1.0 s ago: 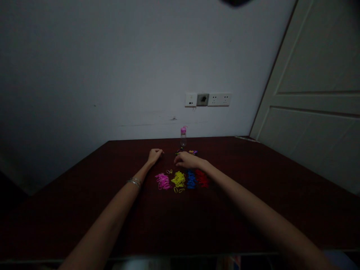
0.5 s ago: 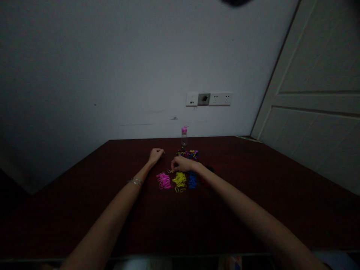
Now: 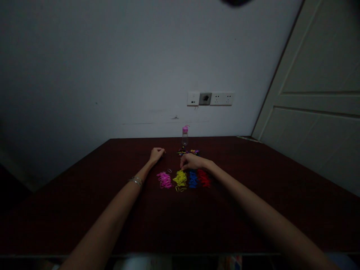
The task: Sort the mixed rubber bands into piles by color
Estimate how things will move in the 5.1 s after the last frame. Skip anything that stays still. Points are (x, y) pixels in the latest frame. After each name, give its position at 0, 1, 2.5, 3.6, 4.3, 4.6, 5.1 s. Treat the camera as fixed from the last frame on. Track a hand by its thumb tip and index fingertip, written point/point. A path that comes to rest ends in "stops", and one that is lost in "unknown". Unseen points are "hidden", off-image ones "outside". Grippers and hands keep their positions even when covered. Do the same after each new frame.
black rubber band: hidden hidden hidden hidden (198, 159) (202, 159) (208, 163)
left hand: (164, 150)/(165, 154) (169, 154)/(169, 154) (205, 162)/(206, 163) (157, 146)/(159, 151) stops
right hand: (183, 169)/(182, 171) (215, 159)/(213, 157) (215, 158)/(213, 156) (209, 158)/(207, 156) (198, 160)/(199, 161) (202, 157)/(202, 159) (210, 161)/(208, 161)

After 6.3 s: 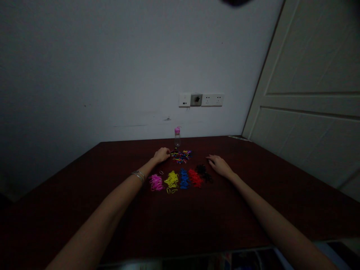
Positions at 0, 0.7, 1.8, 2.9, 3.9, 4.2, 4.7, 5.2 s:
yellow rubber band: (171, 154) (169, 154) (166, 161) hidden hidden hidden hidden hidden
pink rubber band: hidden hidden hidden (190, 158) (163, 171) (159, 174) hidden hidden
left hand: (169, 156)/(171, 155) (167, 153)/(167, 154) (163, 161)/(167, 162) (149, 152)/(152, 153) (151, 152)/(153, 153) (151, 152)/(154, 153) (151, 153)/(154, 154) (153, 154)/(156, 156)
right hand: (209, 161)/(206, 158) (209, 161)/(206, 158) (209, 161)/(206, 158) (191, 160)/(190, 158) (164, 171)/(163, 172) (161, 175)/(159, 174) (201, 156)/(201, 150) (207, 159)/(209, 155)

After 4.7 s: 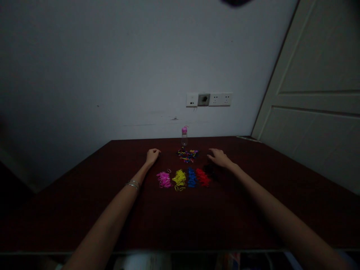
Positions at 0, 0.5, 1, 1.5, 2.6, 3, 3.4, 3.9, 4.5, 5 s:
pink rubber band: hidden hidden hidden (193, 160) (165, 169) hidden hidden hidden hidden hidden
left hand: (158, 151)/(161, 153) (161, 152)/(162, 154) (188, 158)/(189, 156) (191, 161)/(192, 162) (164, 168)/(165, 167) (165, 152)/(165, 153) stops
right hand: (208, 155)/(208, 150) (214, 159)/(215, 155) stops

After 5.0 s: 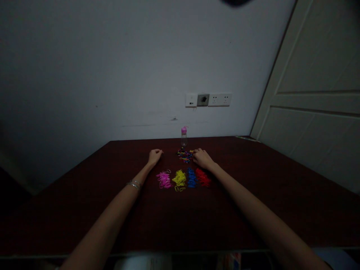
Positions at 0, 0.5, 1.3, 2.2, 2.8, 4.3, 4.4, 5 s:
red rubber band: (192, 156) (193, 156) (199, 170) hidden hidden hidden hidden hidden
left hand: (162, 151)/(163, 154) (162, 151)/(163, 154) (162, 151)/(163, 154) (168, 157)/(169, 157) (179, 161)/(179, 161) (189, 160)/(189, 161) (183, 153)/(182, 156) (162, 147)/(163, 151)
right hand: (193, 158)/(193, 159) (194, 157)/(194, 158) (202, 170)/(201, 174) (215, 161)/(213, 158) (215, 161)/(212, 157) (215, 161)/(212, 157) (215, 161)/(212, 157) (208, 159)/(206, 157)

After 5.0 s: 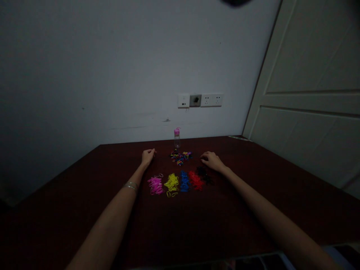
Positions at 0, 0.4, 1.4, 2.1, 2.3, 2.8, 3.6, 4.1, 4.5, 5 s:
blue rubber band: hidden (192, 158) (188, 167) hidden hidden hidden hidden hidden hidden hidden
left hand: (155, 149)/(156, 153) (156, 150)/(157, 154) (154, 150)/(157, 154) (169, 158)/(170, 159) (171, 162)/(172, 162) (172, 162)/(173, 163) (171, 169)/(170, 169) (164, 157)/(163, 158) (162, 157)/(161, 158) (161, 158)/(161, 159)
right hand: (202, 160)/(201, 158) (193, 158)/(193, 158) (190, 165)/(189, 168) (196, 160)/(195, 162) (201, 160)/(199, 161) (203, 160)/(201, 161) (202, 160)/(200, 161) (196, 160)/(194, 161) (189, 161)/(186, 159) (187, 161)/(185, 162)

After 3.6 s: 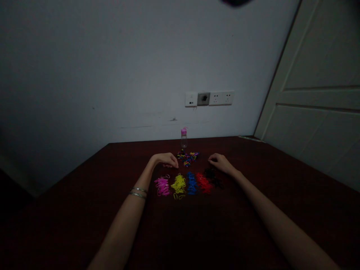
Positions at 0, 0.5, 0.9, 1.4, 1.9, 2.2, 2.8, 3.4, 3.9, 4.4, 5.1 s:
red rubber band: hidden hidden hidden (192, 160) (195, 161) (198, 168) hidden hidden hidden hidden hidden
blue rubber band: hidden hidden hidden hidden hidden hidden hidden hidden hidden (184, 158) (194, 170)
left hand: (178, 169)/(177, 169) (170, 157)/(169, 157) (168, 157)/(167, 158) (167, 157)/(167, 158) (167, 157)/(167, 158) (167, 157)/(167, 158) (176, 160)/(177, 159) (177, 160)/(178, 160) (176, 159)/(177, 160) (182, 158)/(182, 159) (194, 169)/(195, 169)
right hand: (209, 161)/(208, 162) (203, 161)/(202, 161) (196, 161)/(193, 160) (194, 162)/(192, 162) (196, 161)/(196, 161) (199, 167)/(199, 168) (213, 161)/(208, 161) (216, 161)/(211, 161) stops

